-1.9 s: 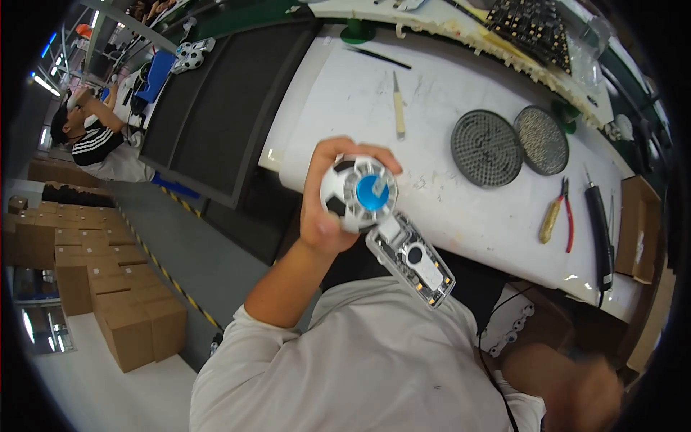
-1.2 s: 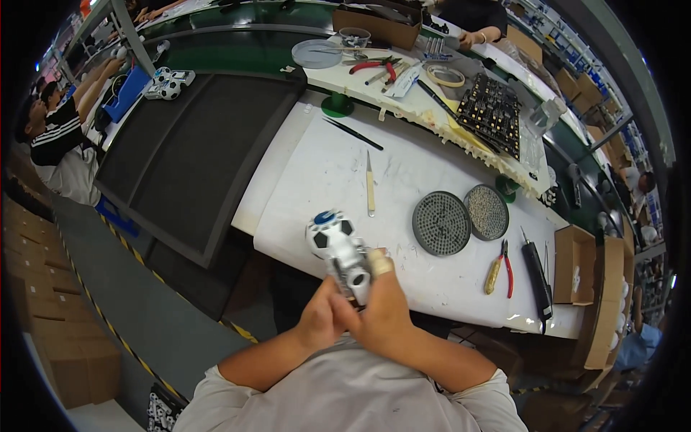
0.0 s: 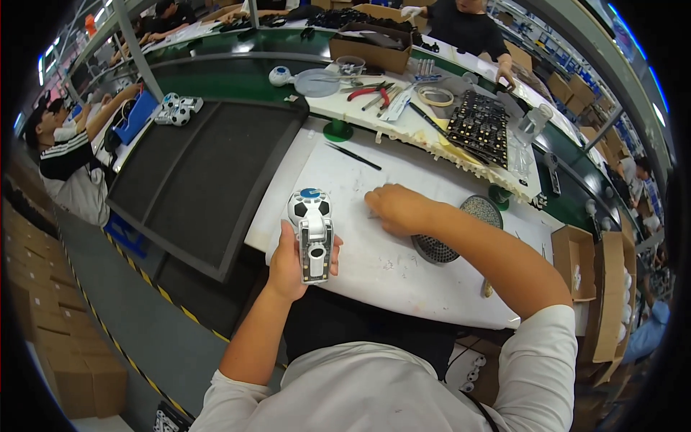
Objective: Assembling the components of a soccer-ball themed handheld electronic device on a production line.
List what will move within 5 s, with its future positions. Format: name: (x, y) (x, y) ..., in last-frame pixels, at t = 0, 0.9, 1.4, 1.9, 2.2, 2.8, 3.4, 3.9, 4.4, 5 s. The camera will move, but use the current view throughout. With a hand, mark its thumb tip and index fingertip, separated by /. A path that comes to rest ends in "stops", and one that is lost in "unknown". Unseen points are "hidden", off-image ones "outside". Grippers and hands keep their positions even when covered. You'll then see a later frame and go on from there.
soccer-ball handheld fan: (313, 232) (369, 261) (380, 271) (380, 274) (383, 275) (364, 200) (345, 189) (362, 225) (369, 235) (357, 176)
craft knife with taped handle: hidden hidden (423, 305) (421, 308) (418, 307) hidden hidden (394, 262) (394, 275) hidden
left hand: (280, 222)/(336, 240) (365, 293)/(377, 249) (374, 299)/(386, 247) (377, 308)/(381, 250) (383, 300)/(389, 275) (363, 211)/(341, 234) (347, 185)/(337, 213) (355, 233)/(351, 257) (362, 253)/(360, 270) (357, 184)/(327, 212)
right hand: (385, 221)/(378, 209) (431, 294)/(428, 281) (435, 307)/(442, 293) (435, 315)/(443, 301) (437, 319)/(442, 310) (388, 246)/(396, 231) (361, 226)/(376, 217) (418, 268)/(413, 255) (416, 286)/(409, 269) (379, 216)/(382, 212)

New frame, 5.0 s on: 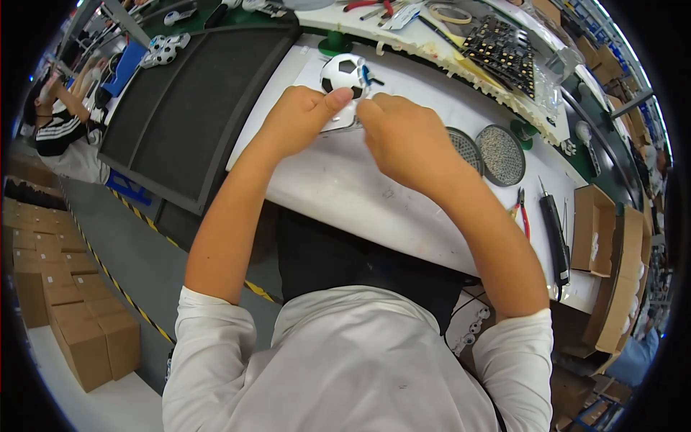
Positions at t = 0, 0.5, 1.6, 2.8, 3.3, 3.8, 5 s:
soccer-ball handheld fan: (345, 89) (337, 94) (305, 101) (308, 168) (315, 153) (327, 138) (322, 110)
left hand: (344, 97)/(312, 132) (339, 100)/(305, 127) (304, 117)/(309, 125) (302, 210)/(335, 142) (323, 172)/(332, 158) (346, 159)/(330, 158) (340, 128)/(303, 129)
right hand: (371, 134)/(375, 130) (341, 142)/(361, 134) (311, 145)/(341, 123) (391, 223)/(391, 190) (386, 190)/(388, 185) (388, 186)/(381, 178) (353, 157)/(357, 153)

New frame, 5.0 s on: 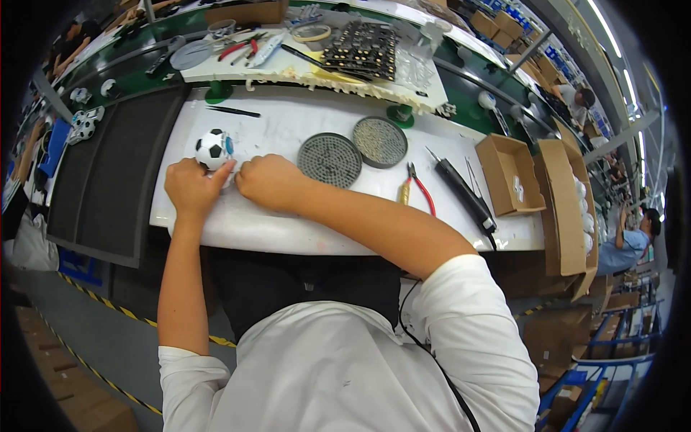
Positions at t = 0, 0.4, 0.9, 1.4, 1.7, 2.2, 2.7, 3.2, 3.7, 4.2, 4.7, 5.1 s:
soccer-ball handheld fan: (215, 153) (212, 146) (211, 148) (192, 156) (196, 157) (208, 147) (208, 146) (207, 147) (206, 154) (203, 166) (200, 162) (192, 155)
craft knife with taped handle: hidden hidden hidden hidden hidden hidden hidden hidden (281, 159) (277, 173) (269, 169) (263, 160)
left hand: (232, 164)/(204, 174) (219, 160)/(194, 171) (220, 154)/(195, 166) (209, 163)/(203, 167) (207, 166)/(208, 178) (224, 154)/(209, 175) (223, 152)/(208, 181) (223, 151)/(209, 182) (224, 161)/(200, 177) (223, 169)/(197, 179) (220, 164)/(192, 177) (213, 156)/(190, 171)
right hand: (250, 186)/(254, 182) (250, 188)/(253, 184) (249, 180)/(252, 175) (240, 176)/(240, 171) (235, 184)/(229, 178) (244, 180)/(239, 176) (244, 176)/(240, 173) (241, 176)/(238, 173) (233, 191)/(241, 181) (236, 206)/(242, 199) (234, 203)/(240, 197) (228, 200)/(233, 199)

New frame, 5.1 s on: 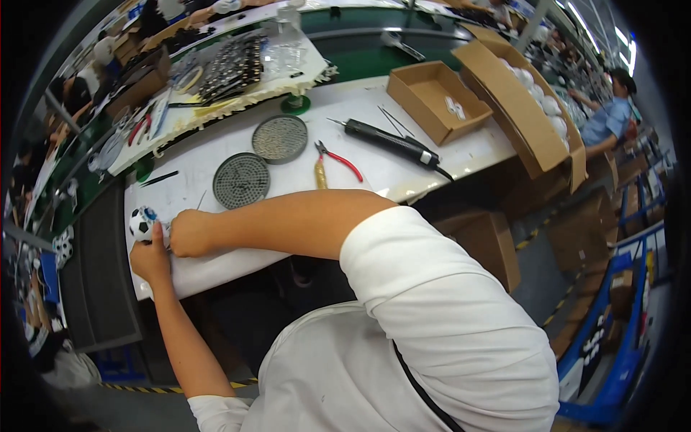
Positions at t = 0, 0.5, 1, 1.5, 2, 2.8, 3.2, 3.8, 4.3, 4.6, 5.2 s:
soccer-ball handheld fan: (146, 226) (141, 224) (148, 224) (133, 233) (135, 253) (203, 238) (207, 241) (210, 229) (219, 235) (220, 234) (225, 241)
clear plastic fan cover: hidden hidden hidden hidden (143, 260) (210, 242) (215, 244) (226, 237) (228, 243) (232, 241) (231, 254)
left hand: (160, 220)/(152, 240) (154, 219)/(147, 242) (162, 220)/(153, 241) (133, 236)/(148, 236) (111, 254)/(144, 232) (176, 233)/(209, 214) (181, 238)/(217, 220) (185, 237)/(233, 215) (192, 244)/(224, 214) (187, 244)/(230, 214) (193, 247)/(230, 223)
right hand: (188, 249)/(192, 246) (184, 250)/(187, 248) (186, 243)/(190, 238) (185, 223)/(195, 212) (200, 233)/(196, 228) (219, 250)/(213, 217) (223, 248)/(217, 216) (218, 254)/(223, 220) (229, 235)/(235, 223) (230, 246)/(234, 225) (239, 242)/(243, 232)

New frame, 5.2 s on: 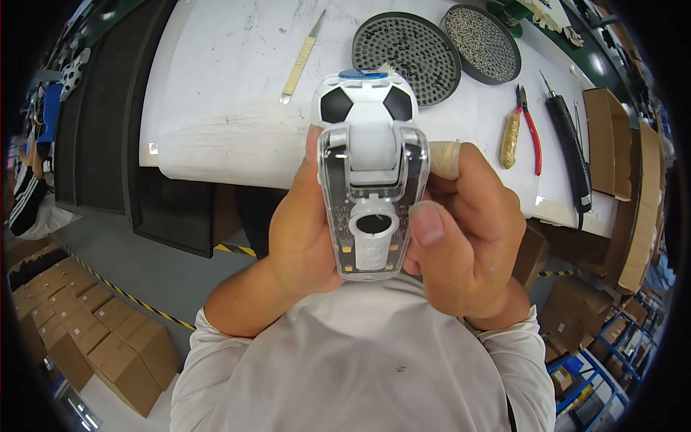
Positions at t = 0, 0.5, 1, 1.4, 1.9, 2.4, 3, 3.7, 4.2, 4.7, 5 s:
soccer-ball handheld fan: (369, 171) (361, 165) (352, 205) (354, 209) (322, 173) (284, 163) (259, 110) (237, 132) (231, 124) (146, 116) (126, 156)
clear plastic fan cover: (374, 205) (379, 244) (390, 316) (391, 317) (385, 244) (346, 221) (297, 162) (253, 138) (276, 126) (180, 128) (159, 188)
left hand: (280, 141)/(399, 142) (278, 199)/(387, 188) (300, 257)/(387, 185) (317, 285)/(389, 168) (289, 243)/(382, 166) (270, 206)/(339, 149) (214, 118)/(309, 108) (173, 135)/(270, 84) (239, 159)/(286, 107) (143, 170)/(206, 97) (101, 219)/(187, 121)
right hand: (417, 207)/(405, 166) (387, 260)/(410, 173) (373, 309)/(409, 201) (376, 309)/(397, 201) (382, 232)/(416, 191) (358, 203)/(378, 181) (394, 159)/(443, 124) (296, 220)/(310, 115) (307, 208)/(300, 114) (323, 39)/(326, 32) outside

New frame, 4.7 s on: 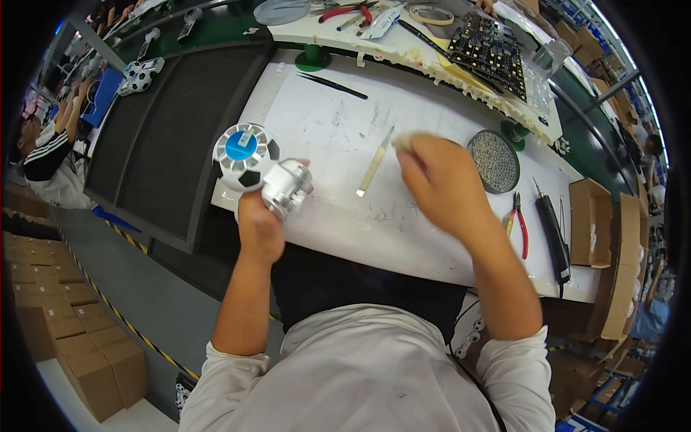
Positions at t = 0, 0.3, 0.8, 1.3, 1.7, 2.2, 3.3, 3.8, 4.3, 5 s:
soccer-ball handheld fan: (262, 170) (243, 195) (259, 227) (318, 243) (339, 250) (349, 265) (342, 150) (352, 144) (291, 120) (259, 193)
black tweezers: (334, 85) (328, 79) (365, 141) (455, 288) (470, 331) (470, 326) (421, 207) (425, 204) (415, 195) (381, 206)
clear plastic fan cover: (292, 192) (272, 233) (308, 275) (366, 295) (393, 297) (407, 300) (368, 184) (377, 180) (362, 200) (372, 214)
left hand: (270, 216)/(304, 172) (205, 238)/(298, 188) (215, 295)/(309, 211) (306, 323)/(358, 220) (318, 338)/(377, 238) (323, 363)/(383, 246) (362, 170)/(341, 166) (373, 166)/(345, 166) (276, 111)/(318, 130) (190, 179)/(301, 169)
right hand: (403, 159)/(404, 153) (344, 93)/(347, 82) (392, 164)/(380, 142) (470, 321)/(465, 279) (510, 384)/(491, 339) (476, 369)/(462, 316) (416, 209)/(404, 198) (424, 205)/(409, 197) (422, 191)/(409, 188) (381, 226)/(376, 207)

